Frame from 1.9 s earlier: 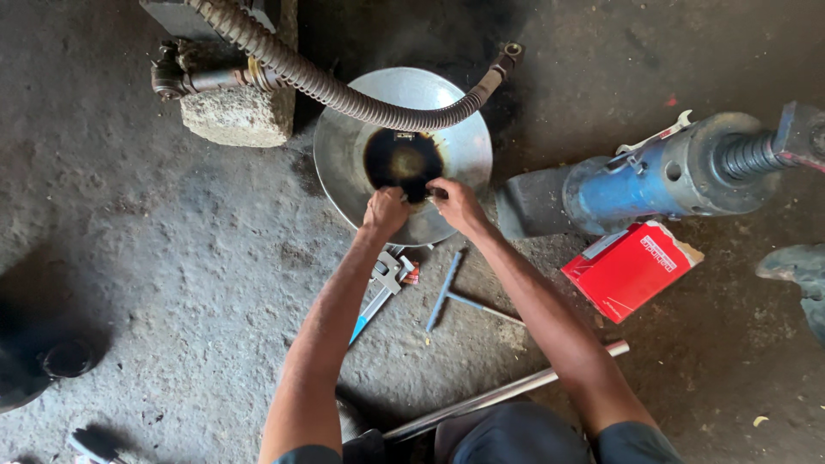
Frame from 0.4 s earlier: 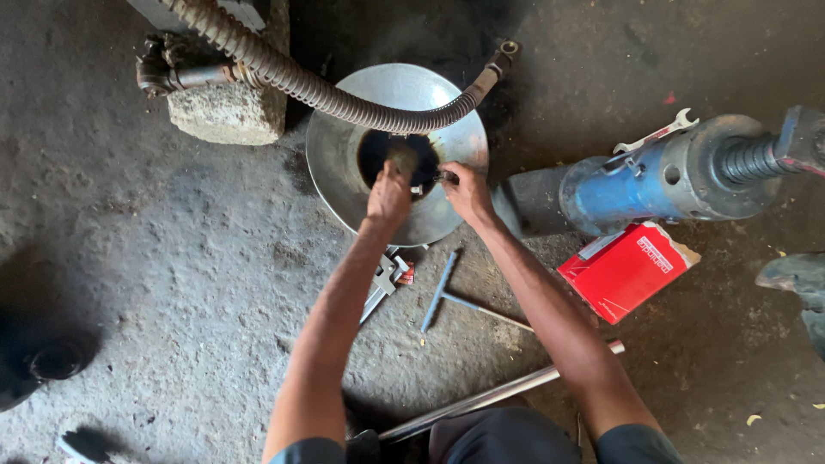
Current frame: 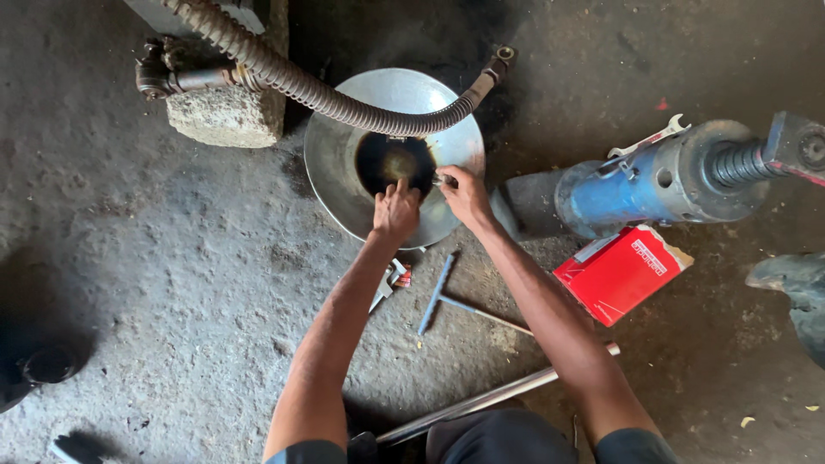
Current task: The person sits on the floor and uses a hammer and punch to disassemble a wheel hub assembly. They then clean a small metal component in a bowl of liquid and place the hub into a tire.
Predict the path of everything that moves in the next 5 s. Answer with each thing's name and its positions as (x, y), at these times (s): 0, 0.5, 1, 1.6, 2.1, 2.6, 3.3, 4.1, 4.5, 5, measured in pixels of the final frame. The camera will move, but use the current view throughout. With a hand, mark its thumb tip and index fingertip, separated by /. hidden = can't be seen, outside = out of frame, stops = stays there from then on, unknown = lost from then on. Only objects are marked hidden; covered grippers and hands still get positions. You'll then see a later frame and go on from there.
bunch of short metal bolts: (445, 179) (445, 179) (447, 180) (445, 181) (444, 184) (444, 184) (441, 179) (496, 220) (677, 312) outside
bunch of oily metal bolts: (415, 194) (417, 195) (419, 197) (418, 194) (422, 202) (415, 201) (403, 200) (450, 233) (565, 314) outside
left hand: (413, 204)/(414, 199) (409, 210)/(414, 189) (408, 204)/(408, 200) (411, 209)/(408, 196) (415, 223)/(427, 209) (410, 219)/(426, 204) (396, 183)/(400, 179) (454, 221)/(457, 215) (545, 319)/(543, 310) outside
right hand: (441, 185)/(439, 170) (440, 186)/(438, 172) (441, 187)/(439, 173) (441, 186)/(437, 174) (441, 188)/(438, 173) (443, 187)/(440, 174) (445, 186)/(442, 169) (503, 232)/(502, 208) (677, 343)/(651, 281) outside

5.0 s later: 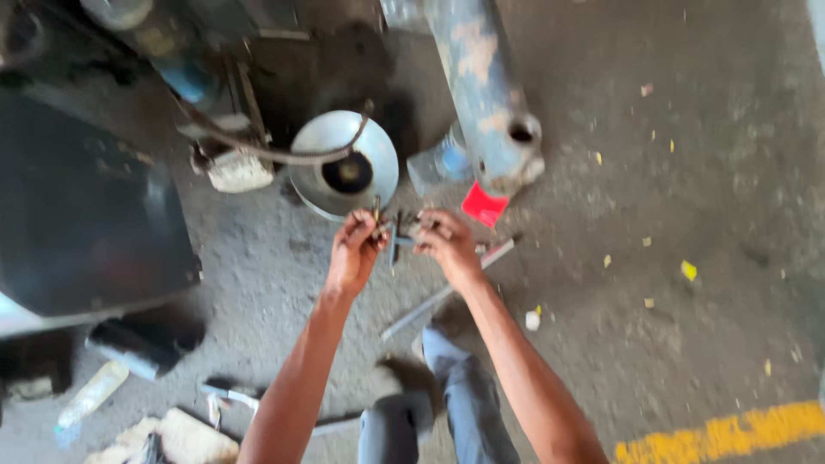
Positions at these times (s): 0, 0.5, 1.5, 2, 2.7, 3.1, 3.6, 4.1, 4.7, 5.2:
bunch of short metal bolts: (415, 226) (458, 417) outside outside outside outside hidden hidden hidden hidden
bunch of oily metal bolts: (379, 219) (398, 411) outside outside outside outside hidden hidden hidden hidden
left hand: (369, 222)/(370, 222) (394, 410)/(394, 407) outside outside outside outside outside outside outside outside
right hand: (420, 234)/(418, 216) (474, 409)/(469, 379) outside outside outside outside outside outside outside outside

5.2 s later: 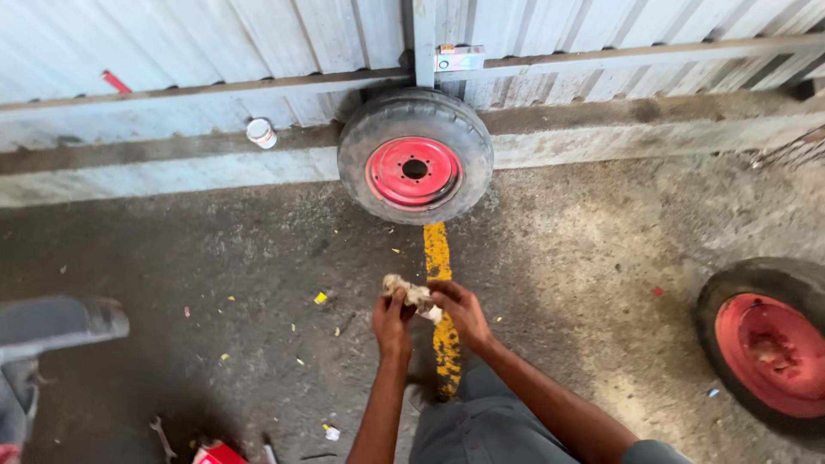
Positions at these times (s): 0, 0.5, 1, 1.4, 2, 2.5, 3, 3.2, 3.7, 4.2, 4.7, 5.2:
dirty white rag: (412, 296) (440, 151) (446, 91) (446, 99) (484, 178) (447, 164) (391, 140) (364, 136) (333, 137) (324, 192) (340, 294) (373, 449)
ribbed tire with red rim: (415, 160) (415, 160) (420, 168) (422, 174) (424, 232) (435, 231) (420, 211) (409, 207) (392, 215) (367, 257) (377, 305) (413, 378)
left hand: (401, 293)/(403, 288) (409, 171)/(409, 166) (390, 94)/(383, 88) (397, 88)/(388, 88) (384, 150)/(373, 147) (400, 211)/(382, 197) (378, 167)/(355, 167) (364, 161)/(340, 164) (332, 167)/(310, 164) (298, 227)/(292, 236) (357, 386)/(354, 408) (461, 441)/(476, 463)
right hand: (434, 297)/(427, 287) (456, 136)/(453, 135) (434, 99)/(433, 93) (437, 109)/(437, 105) (483, 180)/(489, 182) (451, 163)/(449, 164) (398, 139)/(399, 142) (371, 133)/(374, 136) (343, 141)/(342, 136) (336, 198)/(324, 201) (334, 290)/(327, 297) (360, 423)/(356, 434)

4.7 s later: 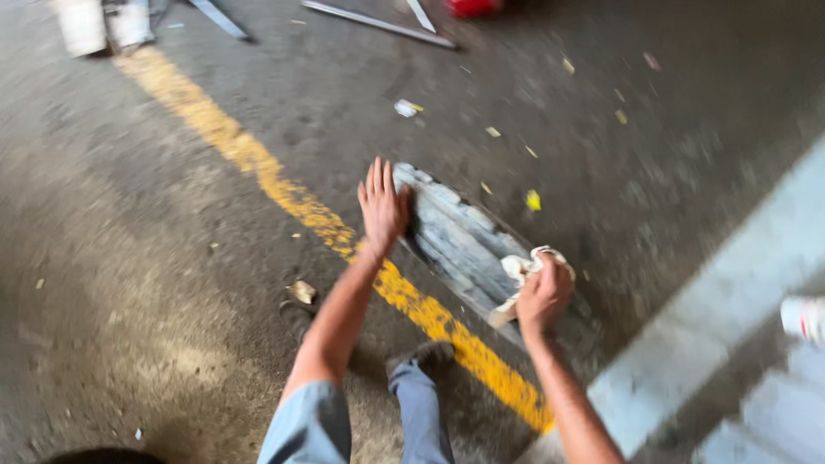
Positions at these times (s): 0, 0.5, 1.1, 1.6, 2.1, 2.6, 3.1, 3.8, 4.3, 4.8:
dirty white rag: (528, 273) (333, 151) (90, 83) outside outside outside outside outside outside outside
ribbed tire with red rim: (477, 258) (263, 219) (76, 139) outside outside outside outside outside outside outside
left hand: (405, 187)/(386, 164) (246, 244)/(218, 236) (109, 192)/(84, 200) outside outside outside outside outside outside outside
right hand: (541, 267)/(541, 251) (360, 160)/(353, 145) (105, 70)/(95, 60) outside outside outside outside outside outside outside

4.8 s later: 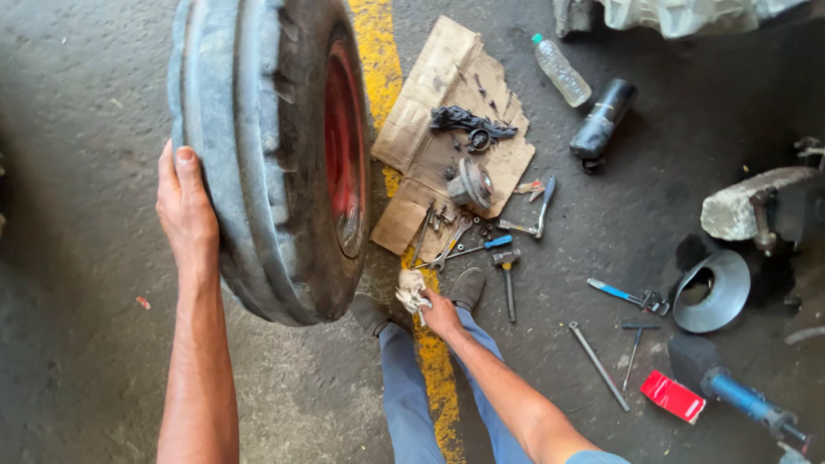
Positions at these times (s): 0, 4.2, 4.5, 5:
dirty white rag: (412, 291) (403, 237) stops
ribbed tire with red rim: (271, 155) (325, 176) (321, 180) (314, 178)
metal wheel hub: (470, 184) (437, 166) (436, 166) (430, 169)
left hand: (182, 152)/(179, 136) (280, 195)/(271, 175) (277, 190)/(272, 171) (272, 174)/(264, 154)
right hand: (420, 305)/(421, 291) (428, 179)/(462, 158) stops

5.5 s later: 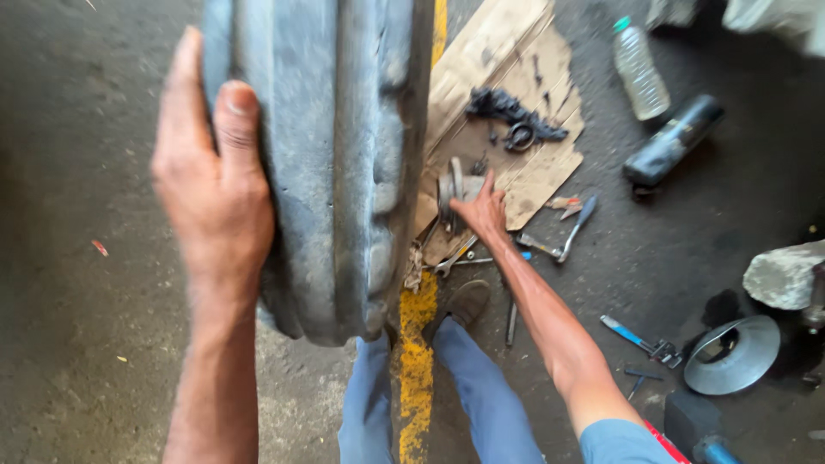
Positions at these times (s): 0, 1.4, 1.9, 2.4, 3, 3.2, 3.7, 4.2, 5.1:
ribbed tire with red rim: (320, 161) (148, 131) (153, 145) (126, 121) (139, 133) (150, 149) (214, 180) (228, 184) (226, 191)
metal wheel hub: (460, 193) (168, 99) (150, 103) (156, 101) (165, 125) (154, 140) (163, 182) (182, 187) (185, 190)
left hand: (236, 93)/(192, 34) outside/(32, 214) outside/(55, 233) outside/(35, 215) outside/(34, 224) outside/(37, 244) (90, 280)/(121, 265) (105, 286)/(135, 273) (100, 298)/(133, 282)
right hand: (452, 203)/(498, 168) (159, 159)/(163, 64) (155, 164)/(135, 68) (158, 162)/(146, 67) (189, 134)/(177, 81) (176, 150)/(159, 105) (168, 204)/(159, 175) (171, 192)/(187, 200) (182, 202)/(213, 158)

